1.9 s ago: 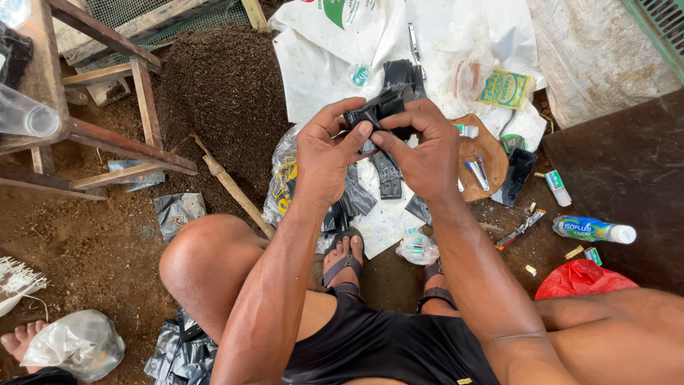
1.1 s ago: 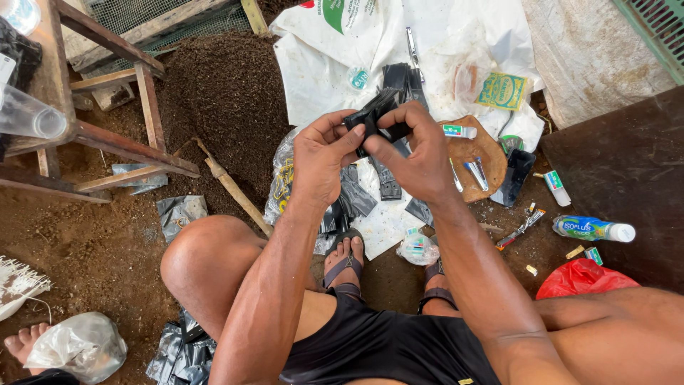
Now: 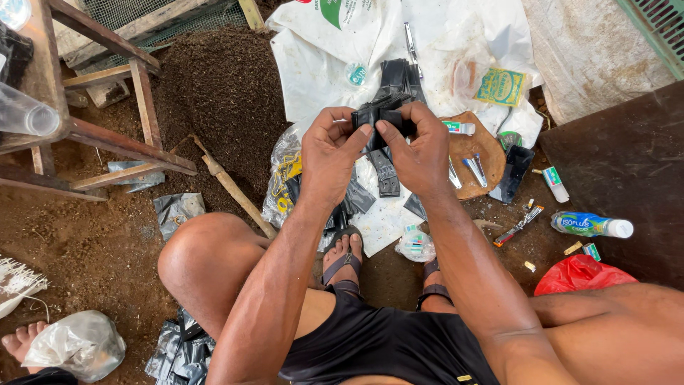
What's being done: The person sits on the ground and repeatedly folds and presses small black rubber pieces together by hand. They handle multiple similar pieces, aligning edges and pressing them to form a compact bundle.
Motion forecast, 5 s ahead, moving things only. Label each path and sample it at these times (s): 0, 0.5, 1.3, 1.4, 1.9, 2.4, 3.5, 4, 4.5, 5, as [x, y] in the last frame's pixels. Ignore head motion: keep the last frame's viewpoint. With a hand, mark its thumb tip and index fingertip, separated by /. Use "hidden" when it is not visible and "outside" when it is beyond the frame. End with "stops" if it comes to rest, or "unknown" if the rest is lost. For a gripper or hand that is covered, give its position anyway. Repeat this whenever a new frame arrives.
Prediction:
left hand: [368, 129]/[358, 118] [367, 129]/[357, 120] [363, 132]/[353, 108] [363, 130]/[356, 101] [370, 133]/[365, 107] [364, 131]/[356, 113] [365, 130]/[362, 108] [366, 132]/[361, 108] [360, 125]/[354, 104] [369, 131]/[355, 107]
right hand: [380, 123]/[390, 123] [376, 123]/[400, 103] [394, 115]/[393, 101] [383, 131]/[383, 120] [381, 130]/[388, 127] [376, 128]/[384, 125] [372, 135]/[386, 127] [375, 138]/[384, 128] [376, 126]/[383, 125] [379, 125]/[387, 125]

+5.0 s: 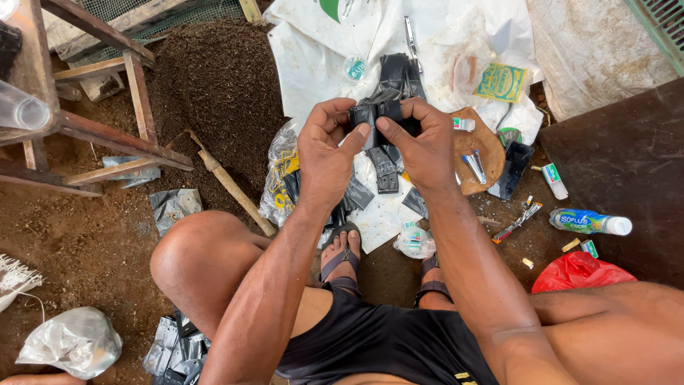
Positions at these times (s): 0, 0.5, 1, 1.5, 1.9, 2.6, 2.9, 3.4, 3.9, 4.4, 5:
left hand: [369, 128]/[354, 103] [369, 129]/[352, 105] [364, 127]/[348, 103] [364, 128]/[358, 106] [364, 127]/[357, 105] [364, 128]/[353, 107] [360, 123]/[347, 104] [358, 121]/[344, 100] [356, 118]/[341, 97] [360, 122]/[349, 98] [361, 127]/[355, 101]
right hand: [379, 122]/[387, 123] [380, 121]/[391, 121] [385, 114]/[392, 111] [366, 136]/[387, 122] [378, 127]/[386, 112] [383, 118]/[386, 116] [382, 116]/[391, 97] [381, 127]/[380, 114] [376, 133]/[379, 113] [385, 123]/[391, 118] [367, 130]/[381, 115]

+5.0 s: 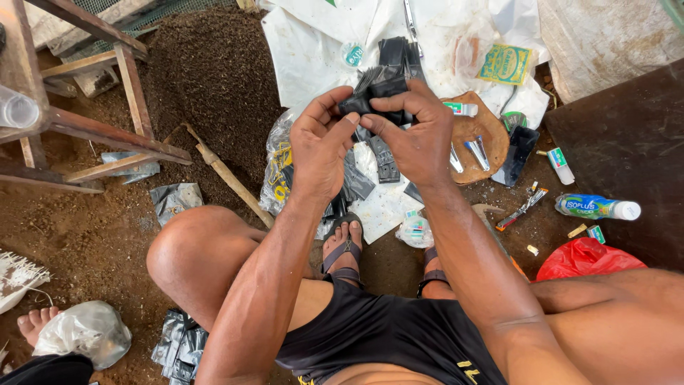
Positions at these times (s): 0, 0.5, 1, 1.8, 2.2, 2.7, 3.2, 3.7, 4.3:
bundle of folded black plastic pieces: [373, 97] [372, 104] [375, 102] [376, 101] [378, 102] [378, 102] [369, 111] [368, 115] [375, 107]
left hand: [355, 118]/[348, 91] [358, 115]/[365, 109] [362, 119]/[360, 109] [362, 118]/[353, 121] [361, 117]/[349, 115] [362, 118]/[350, 114] [359, 111]/[348, 100] [359, 110]/[353, 99] [360, 113]/[354, 93]
right hand: [360, 122]/[374, 105] [377, 103]/[378, 97] [373, 114]/[379, 106] [374, 112]/[388, 117] [370, 114]/[385, 95] [378, 112]/[393, 78] [373, 131]/[369, 94] [381, 128]/[382, 119] [362, 130]/[378, 108]

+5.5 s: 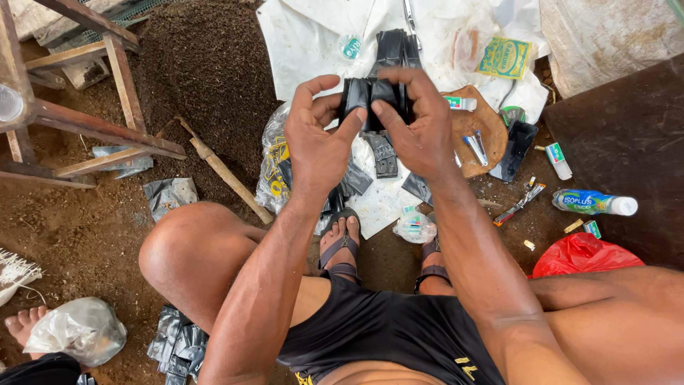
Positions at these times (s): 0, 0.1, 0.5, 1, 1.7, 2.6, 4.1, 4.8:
left hand: [363, 113]/[336, 81] [361, 110]/[335, 79] [363, 114]/[337, 81] [354, 109]/[341, 85] [358, 109]/[347, 86] [372, 119]/[338, 85] [352, 113]/[346, 81] [355, 105]/[354, 100]
right hand: [378, 106]/[383, 85] [367, 120]/[366, 85] [379, 108]/[379, 100] [388, 115]/[393, 109] [365, 115]/[373, 107] [376, 105]/[383, 108] [360, 118]/[376, 103] [356, 142]/[374, 105]

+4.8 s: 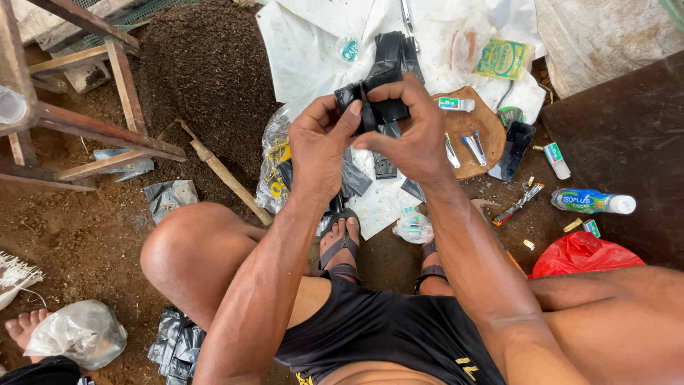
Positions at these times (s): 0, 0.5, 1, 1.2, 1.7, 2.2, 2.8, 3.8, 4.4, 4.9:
right hand: [356, 142]/[374, 105] [368, 117]/[380, 116] [371, 109]/[385, 112] [379, 99]/[391, 109] [379, 103]/[374, 91] [375, 104]/[381, 101] [376, 108]/[392, 112] [360, 126]/[382, 106] [381, 104]/[383, 104] [361, 139]/[383, 108]

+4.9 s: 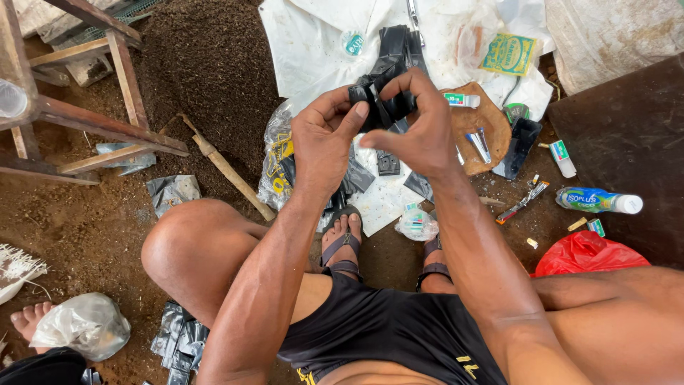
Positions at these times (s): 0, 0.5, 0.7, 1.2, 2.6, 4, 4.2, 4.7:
right hand: [364, 136]/[387, 105] [383, 96]/[392, 98] [380, 100]/[392, 100] [391, 88]/[379, 88] [379, 95]/[391, 106] [378, 95]/[379, 94] [356, 134]/[383, 101] [377, 98]/[383, 103]

